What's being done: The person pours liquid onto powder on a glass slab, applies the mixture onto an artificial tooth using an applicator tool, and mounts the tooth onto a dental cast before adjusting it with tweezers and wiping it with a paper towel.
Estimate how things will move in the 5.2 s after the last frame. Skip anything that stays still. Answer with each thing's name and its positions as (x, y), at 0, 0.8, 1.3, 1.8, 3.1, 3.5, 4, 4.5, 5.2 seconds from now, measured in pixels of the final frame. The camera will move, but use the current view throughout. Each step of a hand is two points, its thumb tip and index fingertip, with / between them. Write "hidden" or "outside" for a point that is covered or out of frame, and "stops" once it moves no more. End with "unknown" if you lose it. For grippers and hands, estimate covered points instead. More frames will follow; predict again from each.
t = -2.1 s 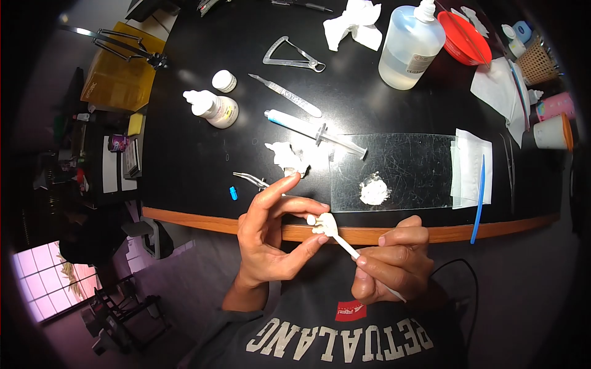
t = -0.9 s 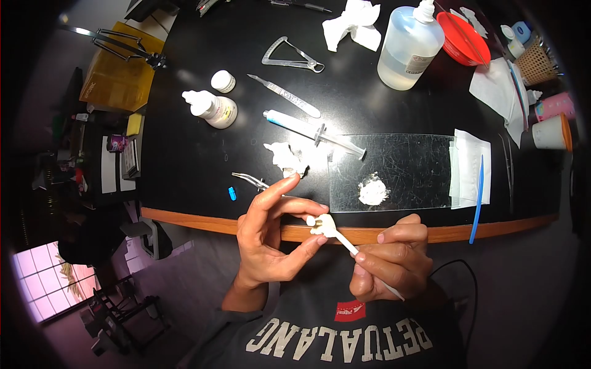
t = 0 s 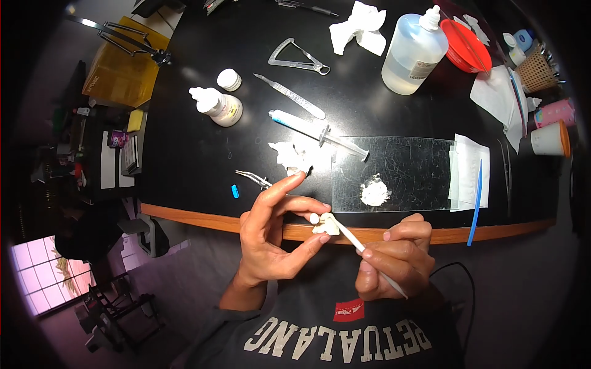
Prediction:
small white dental cast with artificial tooth: (326, 224) (316, 242) (321, 250) (338, 224) (337, 225) (336, 225) (336, 225) (336, 225) hidden
white applicator tool: (368, 256) (434, 198) (416, 254) (378, 266) (368, 263) (368, 263) (368, 263) (366, 265) (361, 264)
left hand: (325, 237)/(296, 169) (320, 246)/(303, 188) (320, 257)/(305, 191) (340, 243)/(312, 172) (341, 248)/(313, 175) (340, 249)/(313, 175) unknown
right hand: (365, 254)/(365, 253) (432, 209)/(433, 194) (418, 248)/(423, 241) (371, 255)/(390, 254) (358, 252)/(376, 255) (359, 251)/(376, 254) (358, 253)/(375, 256) stops

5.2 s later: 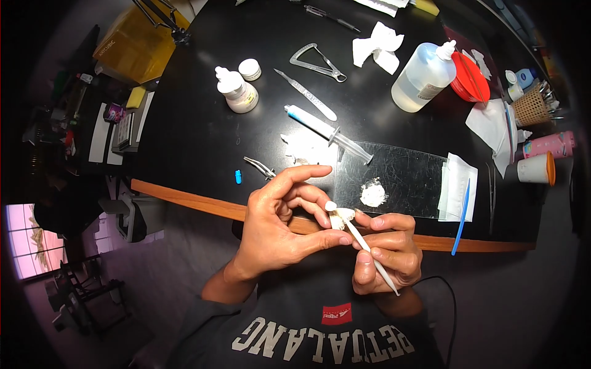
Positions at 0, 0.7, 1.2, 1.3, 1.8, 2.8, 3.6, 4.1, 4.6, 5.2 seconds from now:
small white dental cast with artificial tooth: hidden hidden (340, 216) (340, 216) (336, 213) (221, 190) (329, 173) (324, 192) (322, 190) (309, 192)
white applicator tool: (368, 251) (369, 251) (369, 251) (369, 251) (418, 190) (434, 168) stops
curved metal tweezers: (263, 169) (263, 169) (263, 169) (263, 169) (263, 169) (263, 169) (375, 212) (329, 194) (310, 195) (295, 199)
right hand: (355, 248)/(375, 247) (357, 246)/(377, 247) (358, 246)/(377, 246) (358, 245)/(377, 246) (408, 194)/(414, 184) (369, 211)/(371, 206) (428, 207)/(430, 195) (378, 204)/(376, 179) (366, 206)/(360, 178) (353, 206)/(346, 178)

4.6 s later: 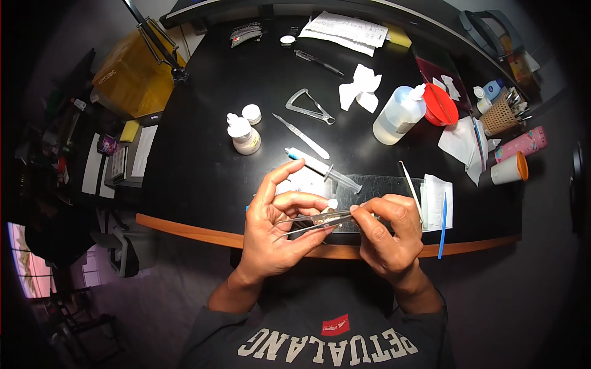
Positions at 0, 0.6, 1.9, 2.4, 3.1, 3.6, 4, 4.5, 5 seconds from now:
small white dental cast with artificial tooth: (327, 217) (317, 219) (314, 220) (315, 222) (313, 230) (312, 229) (306, 230) (307, 231) (301, 230)
curved metal tweezers: (318, 221) (306, 226) (427, 194) (397, 210) (321, 229) (318, 227) (315, 228) (295, 239) (301, 241)
left hand: (328, 229)/(297, 160) (322, 232)/(289, 163) (317, 228)/(293, 168) (320, 232)/(296, 175) (316, 241)/(298, 183) (316, 239)/(297, 182) (307, 241)/(295, 183) (305, 245)/(298, 185) (295, 244)/(297, 184)
right hand: (362, 226)/(357, 205) (352, 226)/(347, 205) (424, 225)/(429, 215) (393, 232)/(397, 210) (360, 236)/(350, 215) (359, 236)/(350, 212) (359, 236)/(350, 213) (347, 243)/(336, 219) (349, 244)/(344, 224)

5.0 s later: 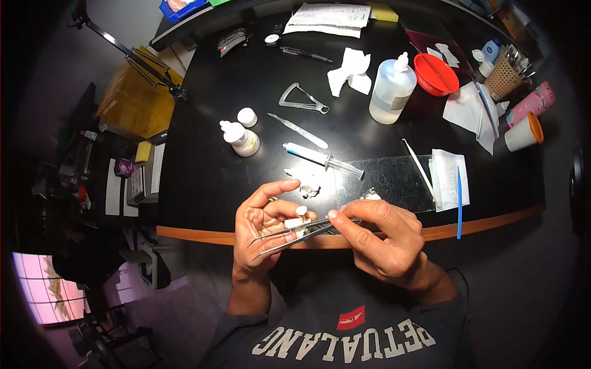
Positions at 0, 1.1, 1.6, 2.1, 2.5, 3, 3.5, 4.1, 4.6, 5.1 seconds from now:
small white dental cast with artificial tooth: (297, 223) (311, 220) (310, 220) (309, 216) (313, 218) (285, 207) (287, 203) (282, 206) (288, 205) (285, 202)
curved metal tweezers: (297, 233) (409, 174) (404, 178) (397, 178) (397, 181) (437, 160) (416, 156) (421, 164) stops
left hand: (292, 237)/(290, 178) (308, 233)/(296, 177) (302, 231)/(300, 180) (301, 226)/(299, 178) (313, 230)/(302, 183) (290, 218)/(273, 183) (294, 214)/(274, 182) (286, 217)/(266, 184) (291, 216)/(273, 183) (290, 213)/(269, 180)
right hand: (348, 232)/(336, 213) (420, 204)/(419, 187) (415, 206)/(415, 188) (411, 207)/(411, 187) (406, 206)/(405, 191) (443, 177)/(445, 167) (427, 169)/(427, 159) (493, 136)/(491, 129) (459, 158)/(459, 157) (347, 102)/(338, 83)

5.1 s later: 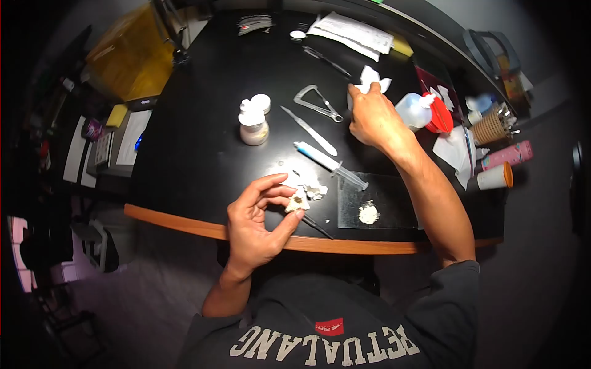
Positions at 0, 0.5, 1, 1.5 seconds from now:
crumpled white paper towel: (370, 81) (369, 90) (360, 109) (282, 171)
right hand: (361, 118)/(358, 98) (350, 114)/(357, 111) (366, 135)/(368, 135) (310, 209)/(308, 200)

